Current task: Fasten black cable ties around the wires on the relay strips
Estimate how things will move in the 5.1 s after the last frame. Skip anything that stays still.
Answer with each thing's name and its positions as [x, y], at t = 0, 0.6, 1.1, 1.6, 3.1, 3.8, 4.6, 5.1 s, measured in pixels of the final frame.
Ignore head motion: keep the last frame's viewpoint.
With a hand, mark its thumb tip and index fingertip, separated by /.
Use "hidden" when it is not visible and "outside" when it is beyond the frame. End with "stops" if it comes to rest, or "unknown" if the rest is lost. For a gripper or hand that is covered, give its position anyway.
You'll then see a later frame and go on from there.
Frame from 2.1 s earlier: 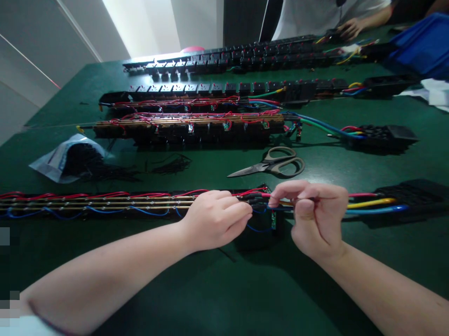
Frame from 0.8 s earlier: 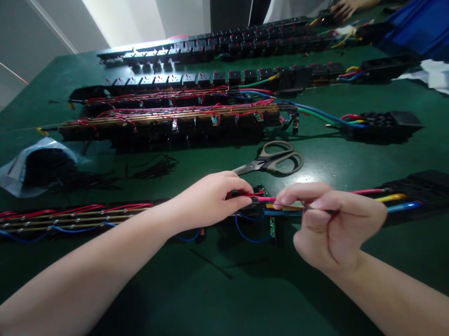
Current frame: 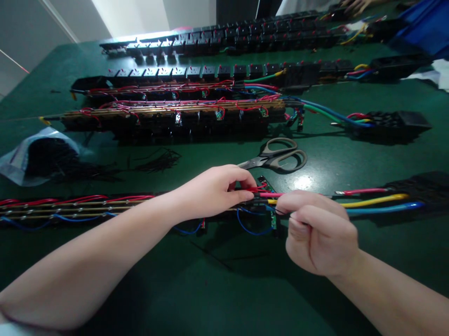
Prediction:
black cable tie: [283, 215] [273, 210] [260, 207] [256, 203] [259, 190] stops
right hand: [283, 211]/[288, 230] [277, 210]/[275, 225] [265, 215]/[261, 224] [262, 209]/[261, 218] [265, 196]/[263, 196] stops

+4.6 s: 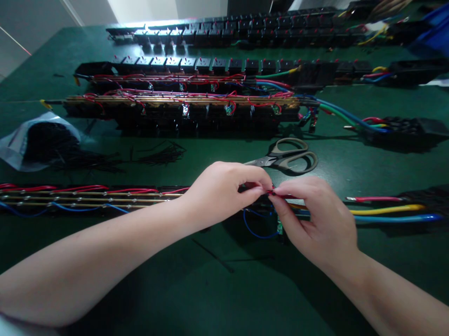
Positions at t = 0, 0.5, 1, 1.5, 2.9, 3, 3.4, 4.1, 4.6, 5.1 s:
black cable tie: [271, 191] [270, 191] [271, 191] [270, 190] [275, 193] [274, 194] [275, 194] [277, 193] [277, 185] [273, 185]
left hand: [260, 187]/[270, 193] [258, 187]/[268, 191] [260, 187]/[269, 193] [257, 188]/[270, 190] [264, 189]/[273, 193] [265, 189]/[274, 194] [263, 190]/[271, 197] [263, 194]/[268, 197] [274, 188]/[264, 186] [264, 183]/[262, 182]
right hand: [272, 197]/[273, 194] [273, 197]/[273, 194] [272, 196]/[274, 193] [274, 196]/[273, 193] [278, 195]/[275, 195] [278, 195]/[276, 196] [283, 193]/[278, 198] [285, 193]/[284, 195] [300, 187]/[296, 186] [296, 187]/[290, 187]

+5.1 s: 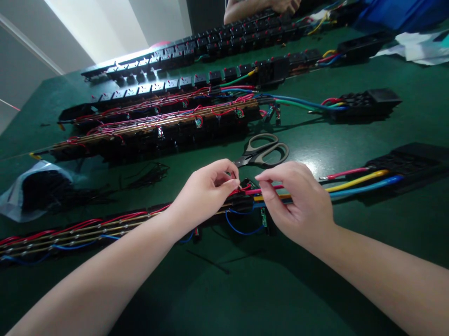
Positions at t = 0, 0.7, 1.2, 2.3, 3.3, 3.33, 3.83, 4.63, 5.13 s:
left hand: [239, 182]/[237, 182] [239, 182]/[239, 182] [239, 182]/[236, 181] [237, 182]/[236, 183] [236, 180]/[236, 181] [236, 180]/[237, 181] [178, 154]/[183, 155] [103, 204]/[105, 189] [100, 200]/[108, 200]
right hand: [264, 180]/[257, 182] [250, 191]/[244, 189] [250, 196]/[247, 194] [249, 196]/[243, 193] [249, 195]/[239, 192] [249, 195]/[239, 192] [248, 194]/[242, 190] stops

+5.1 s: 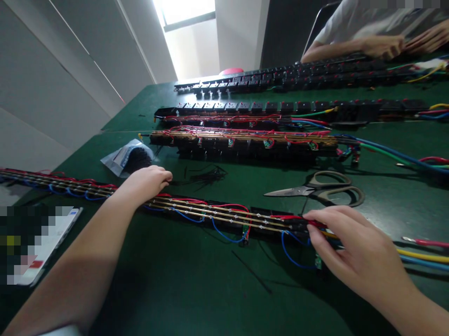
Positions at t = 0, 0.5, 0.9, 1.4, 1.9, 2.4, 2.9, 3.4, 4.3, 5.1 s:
black cable tie: hidden hidden hidden hidden [233, 185] [239, 186] [317, 223] [327, 222] [332, 217] [333, 220]
left hand: [167, 182]/[170, 183] [170, 180]/[172, 182] [204, 179]/[206, 181] [229, 189]/[233, 184] [222, 188]/[224, 188] [228, 192]/[225, 196] [303, 226]/[301, 229] [306, 227]/[308, 234] [304, 224]/[306, 231] [310, 265]/[292, 246]
right hand: [311, 227]/[303, 218] [311, 225]/[304, 216] [310, 223]/[305, 215] [312, 224]/[305, 217] [312, 225]/[305, 217] [312, 225]/[306, 218] [340, 226]/[332, 218] [335, 217]/[341, 214] [352, 202]/[360, 206] [346, 207]/[353, 208]

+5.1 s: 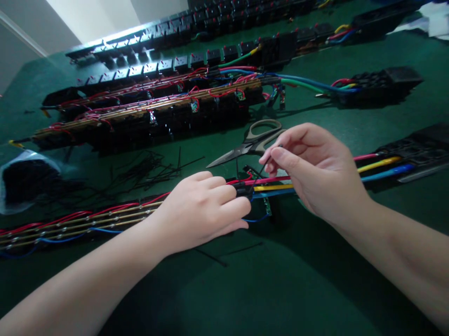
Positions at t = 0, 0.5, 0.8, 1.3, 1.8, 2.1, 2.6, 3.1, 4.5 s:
black cable tie: [262, 169] [260, 173] [261, 173] [261, 175] [257, 178] [252, 182] [250, 183] [249, 183] [245, 194]
left hand: [251, 222]/[235, 209] [244, 202]/[239, 201] [243, 201]/[235, 209] [250, 202]/[240, 204] [245, 198]/[245, 202] [243, 199]/[248, 206] [241, 207]/[243, 210] [238, 205]/[239, 210] [251, 213]/[248, 217]
right hand: [269, 150]/[275, 149] [267, 151]/[275, 149] [266, 153]/[275, 149] [267, 151]/[276, 148] [262, 159]/[270, 156] [252, 172]/[256, 171] [251, 177]/[252, 179] [248, 179]/[249, 179] [249, 189]/[250, 193]

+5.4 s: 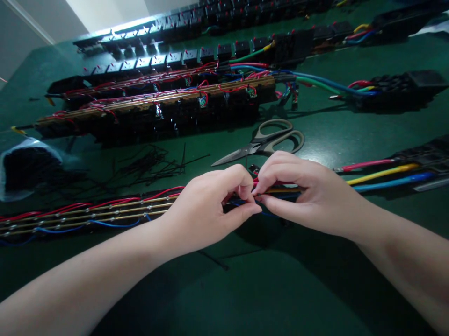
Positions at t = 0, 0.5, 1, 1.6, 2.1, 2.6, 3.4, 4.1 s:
left hand: [252, 202]/[246, 200] [250, 203]/[244, 202] [250, 202]/[243, 202] [251, 200]/[242, 205] [250, 200]/[243, 207] [256, 202]/[257, 201] [250, 204]/[255, 211] [256, 211]/[254, 217]
right hand: [259, 193]/[258, 197] [260, 196]/[267, 201] [260, 196]/[267, 202] [260, 196]/[264, 203] [261, 198]/[262, 204] [262, 201]/[264, 210] [265, 207]/[253, 187] [259, 208]/[253, 187]

